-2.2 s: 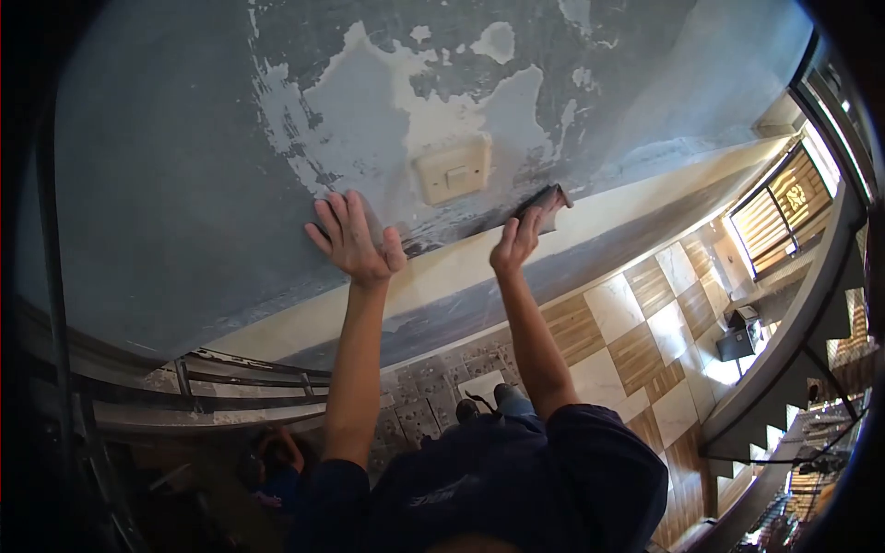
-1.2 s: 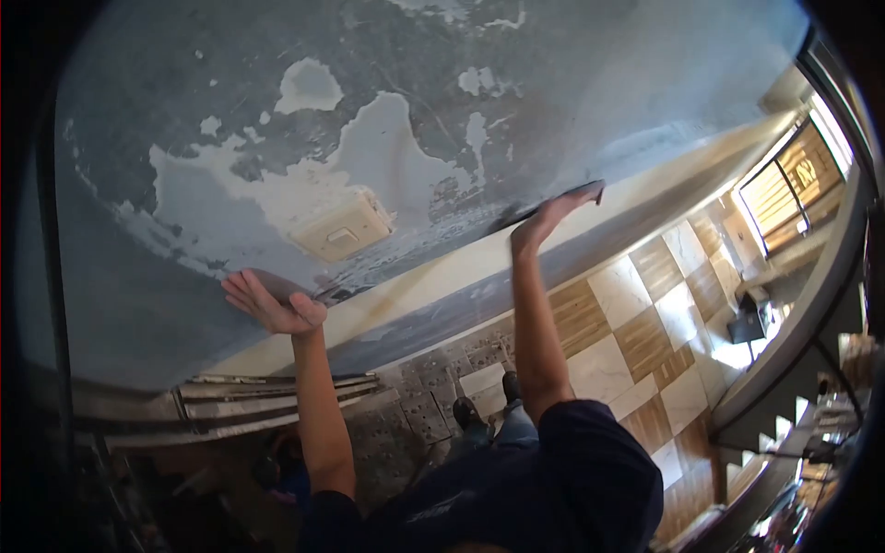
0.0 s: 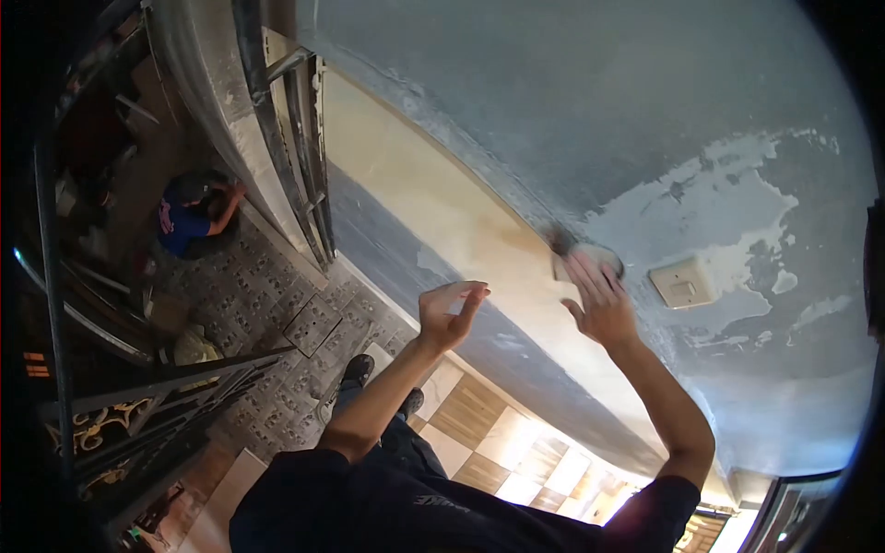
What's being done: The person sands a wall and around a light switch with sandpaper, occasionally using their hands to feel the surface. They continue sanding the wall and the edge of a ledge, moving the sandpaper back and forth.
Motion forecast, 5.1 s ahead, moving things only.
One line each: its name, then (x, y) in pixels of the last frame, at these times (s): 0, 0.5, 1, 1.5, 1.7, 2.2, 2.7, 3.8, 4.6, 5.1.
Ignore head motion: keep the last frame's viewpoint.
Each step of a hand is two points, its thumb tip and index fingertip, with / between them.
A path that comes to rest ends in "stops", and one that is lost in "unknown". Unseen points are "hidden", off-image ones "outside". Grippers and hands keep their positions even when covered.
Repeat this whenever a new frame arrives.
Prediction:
folded brown sandpaper sheet: (585, 264) (536, 212) (483, 171) (427, 113) (470, 144) (436, 116) (417, 113) (387, 88) (538, 207) (474, 168)
left hand: (484, 290)/(485, 287) (396, 288)/(394, 284) (379, 281)/(377, 273) (344, 275)/(342, 266) (332, 273)/(333, 265) (291, 260)/(301, 255) (297, 254)/(302, 248) (279, 261)/(284, 256) (267, 269)/(276, 265) (331, 255)/(342, 254)
right hand: (557, 298)/(563, 255) (510, 250)/(520, 206) (474, 217)/(472, 171) (428, 172)/(417, 118) (452, 190)/(442, 134) (422, 159)/(410, 108) (407, 154)/(394, 101) (387, 117)/(369, 81) (528, 247)/(514, 196) (491, 197)/(469, 162)

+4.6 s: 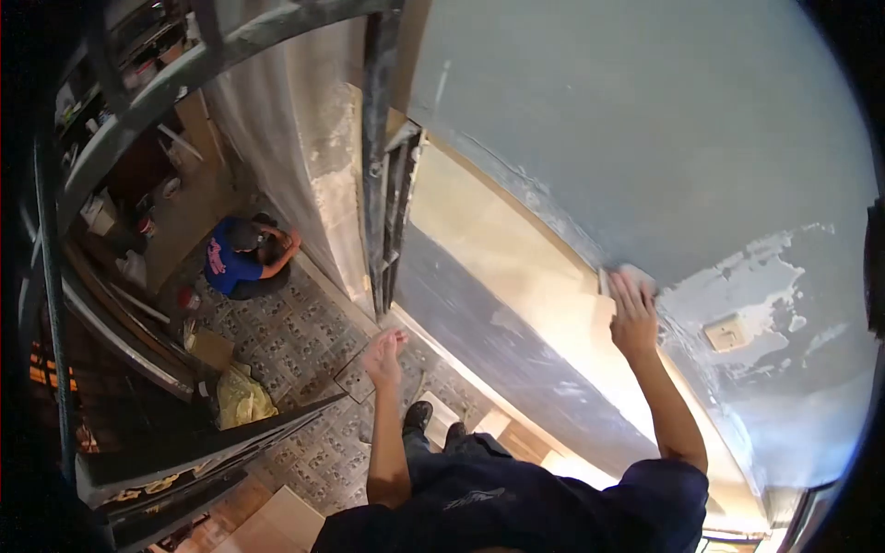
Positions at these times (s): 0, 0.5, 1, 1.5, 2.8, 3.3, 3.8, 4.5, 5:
folded brown sandpaper sheet: (626, 283) (580, 253) (643, 333) (685, 395) (597, 503) (628, 506) (615, 523) outside outside
left hand: (389, 334)/(395, 329) (461, 324)/(462, 322) (545, 352)/(541, 349) (591, 370)/(588, 366) (667, 365)/(642, 323) (625, 505)/(623, 499) (615, 516)/(629, 506) outside outside
right hand: (617, 314)/(610, 275) (589, 275)/(579, 249) (646, 347)/(646, 327) (665, 383)/(679, 375) (593, 504)/(590, 503) (630, 514)/(635, 504) (617, 533)/(622, 524) outside (576, 552)/(579, 546)

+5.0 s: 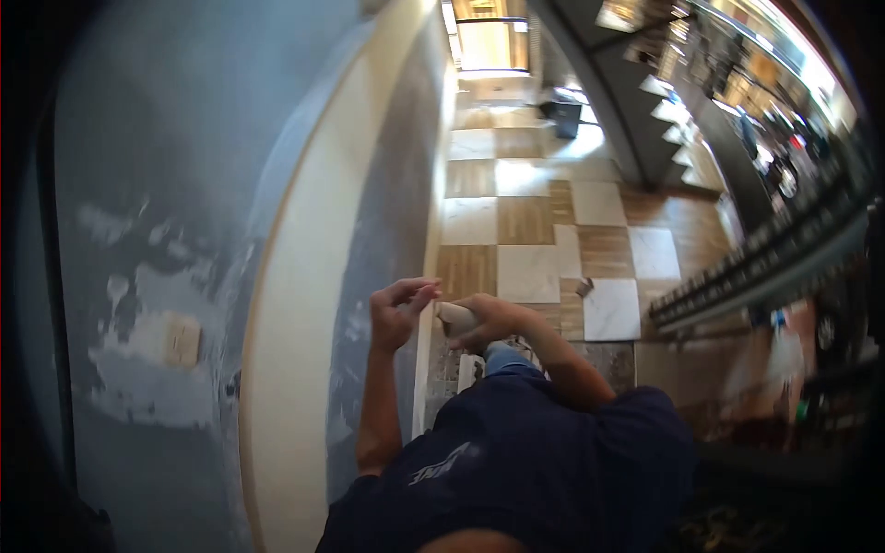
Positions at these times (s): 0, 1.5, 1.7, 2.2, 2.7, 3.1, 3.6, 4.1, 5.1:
folded brown sandpaper sheet: (456, 319) (269, 161) (287, 127) (282, 142) (273, 157) (292, 168) (298, 167) (290, 161) (293, 145)
left hand: (429, 288)/(430, 280) (244, 161)/(237, 164) (243, 162)/(235, 166) (243, 154)/(235, 168) (241, 157)/(235, 165) (259, 161)/(253, 166) (265, 166)/(265, 154) (273, 163)/(266, 152) (277, 168)/(271, 164)
right hand: (451, 345)/(448, 329) (275, 177)/(267, 160) (280, 144)/(279, 136) (279, 143)/(278, 140) (278, 171)/(269, 164) (287, 191)/(282, 172) (295, 183)/(289, 177) (286, 179)/(281, 166) (284, 146)/(298, 125)

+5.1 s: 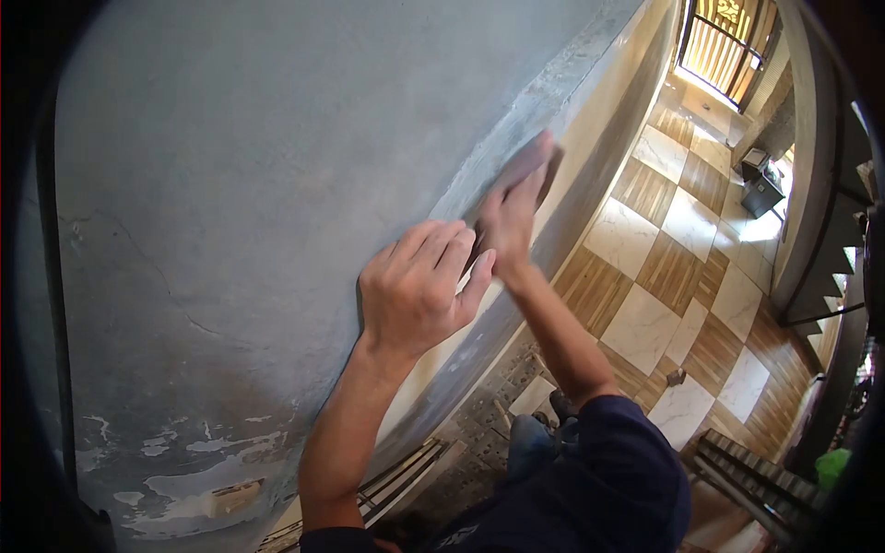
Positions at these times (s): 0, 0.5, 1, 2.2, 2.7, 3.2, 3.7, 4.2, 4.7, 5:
folded brown sandpaper sheet: (528, 173) (563, 109) (561, 135) (511, 181) (489, 181) (492, 207) (514, 155) (477, 219) (525, 142) (519, 149)
left hand: (481, 251)/(469, 236) (484, 260)/(450, 270) (486, 258)/(442, 284) (494, 293)/(442, 307) (485, 332)/(431, 328) (470, 343)/(417, 320) (453, 333)/(408, 319) (449, 353)/(403, 323) (439, 352)/(401, 317) (409, 389)/(397, 316)
right hand: (507, 164)/(556, 127) (511, 143)/(538, 92) (527, 164)/(541, 115) (503, 224)/(477, 202) (485, 216)/(451, 195) (508, 195)/(472, 169) (509, 206)/(470, 179) (514, 174)/(474, 154) (517, 181)/(487, 154) (502, 188)/(475, 163)

